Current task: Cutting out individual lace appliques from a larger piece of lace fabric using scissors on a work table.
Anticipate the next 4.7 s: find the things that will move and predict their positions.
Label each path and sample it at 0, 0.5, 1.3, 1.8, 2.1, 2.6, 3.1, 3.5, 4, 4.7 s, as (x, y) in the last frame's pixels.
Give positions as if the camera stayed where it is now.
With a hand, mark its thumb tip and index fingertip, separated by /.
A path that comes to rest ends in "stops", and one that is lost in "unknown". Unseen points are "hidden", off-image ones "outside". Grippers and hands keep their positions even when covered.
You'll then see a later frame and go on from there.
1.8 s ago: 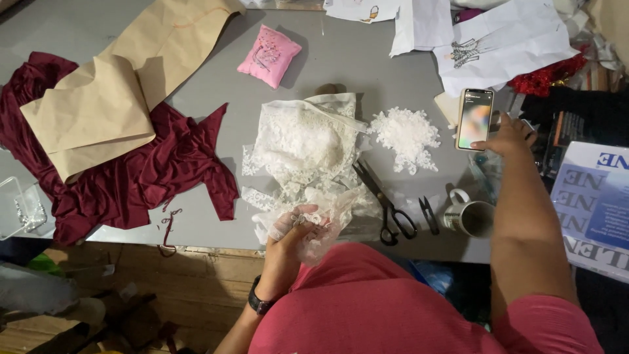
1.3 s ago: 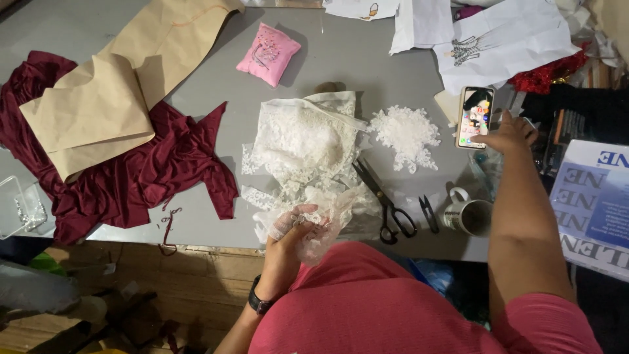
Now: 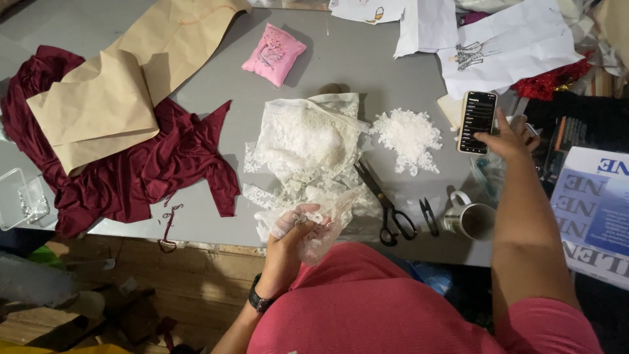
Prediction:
left hand: (310, 224)/(317, 208) (312, 223)/(322, 209) (314, 235)/(319, 221) (314, 235)/(318, 220) (311, 232)/(319, 223) (315, 231)/(320, 217) (308, 225)/(316, 211) (309, 226)/(319, 217) (308, 224)/(317, 212) (305, 226)/(316, 221)
right hand: (475, 134)/(501, 108) (469, 124)/(489, 103) (464, 133)/(500, 104) (450, 136)/(497, 106) (458, 136)/(499, 108) (479, 150)/(511, 113) (479, 154)/(508, 114) (478, 152)/(508, 115) (475, 142)/(506, 113) (456, 129)/(484, 105)

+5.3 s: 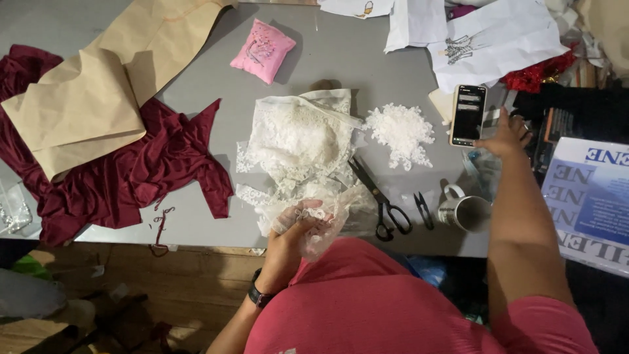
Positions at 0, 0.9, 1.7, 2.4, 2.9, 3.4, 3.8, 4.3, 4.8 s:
smartphone in cream case: (468, 115) (468, 115) (468, 115) (471, 108) (568, 67) outside outside outside (614, 66)
sheer white lace piece: (314, 216) (314, 217) (312, 217) (310, 220) (313, 223) (313, 227) (307, 228) (309, 236) (306, 240)
left hand: (308, 226)/(323, 221) (312, 230)/(320, 219) (306, 223)/(320, 213) (305, 224)/(315, 207) (307, 227)/(316, 210) (306, 228)/(315, 210) (298, 230)/(304, 218) (303, 239)/(311, 223) (300, 244)/(306, 226)
right hand: (475, 144)/(506, 105) (471, 145)/(503, 107) (451, 112)/(470, 96) (454, 126)/(500, 99) (559, 86)/(548, 71) outside outside outside/(618, 24) outside/(595, 19)

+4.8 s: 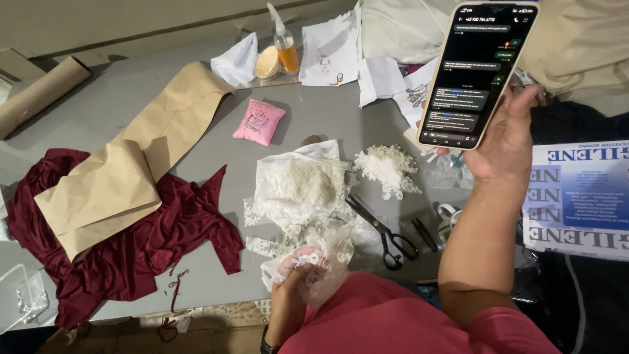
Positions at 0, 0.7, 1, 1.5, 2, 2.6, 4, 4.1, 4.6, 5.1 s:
smartphone in cream case: (477, 76) (470, 74) (472, 75) (478, 73) (477, 77) (473, 80) (474, 75) (474, 75) (464, 77) (469, 80)
right hand: (534, 88)/(463, 55) (484, 109)/(457, 70) (452, 135)/(459, 76) (455, 146)/(472, 73) (454, 147)/(468, 75) (456, 146)/(466, 79) (442, 149)/(467, 76) (441, 147)/(466, 77) (429, 146)/(462, 82) (432, 148)/(458, 94)

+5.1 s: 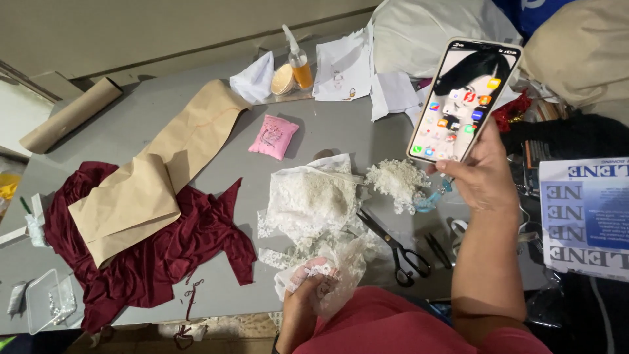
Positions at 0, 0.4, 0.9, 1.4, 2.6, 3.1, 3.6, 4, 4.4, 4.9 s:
smartphone in cream case: (464, 102) (471, 104) (459, 101) (453, 165) (444, 170) (415, 185) stops
sheer white lace piece: (324, 273) (326, 273) (324, 276) (291, 271) (282, 267) (283, 262) (291, 262) (286, 268) stops
left hand: (321, 276)/(326, 260) (323, 274)/(328, 259) (321, 283)/(330, 275) (301, 274)/(289, 243) (281, 268)/(278, 241) (296, 278)/(283, 247) (301, 266)/(289, 234) (297, 273)/(285, 239) (299, 271)/(286, 238) (309, 266)/(299, 236)
right hand: (438, 164)/(463, 111) (458, 150)/(463, 104) (489, 92)/(467, 107) (459, 155)/(457, 152) (443, 169)/(463, 170) (391, 266)/(396, 261) (406, 271)/(410, 255) (408, 268)/(410, 258) (398, 261)/(393, 271) (406, 297)/(410, 265)

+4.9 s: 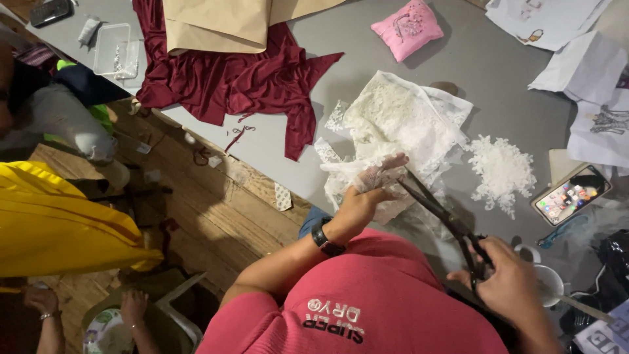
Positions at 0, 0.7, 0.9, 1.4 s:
large black scissors: (450, 221) (439, 214) (438, 218) (430, 218)
left hand: (396, 195)/(405, 160) (390, 199)/(394, 156) (388, 200)/(392, 156) (387, 187)/(381, 161)
right hand: (448, 276)/(473, 256) (437, 264)/(466, 239) (434, 264)/(460, 245) (426, 264)/(454, 258)

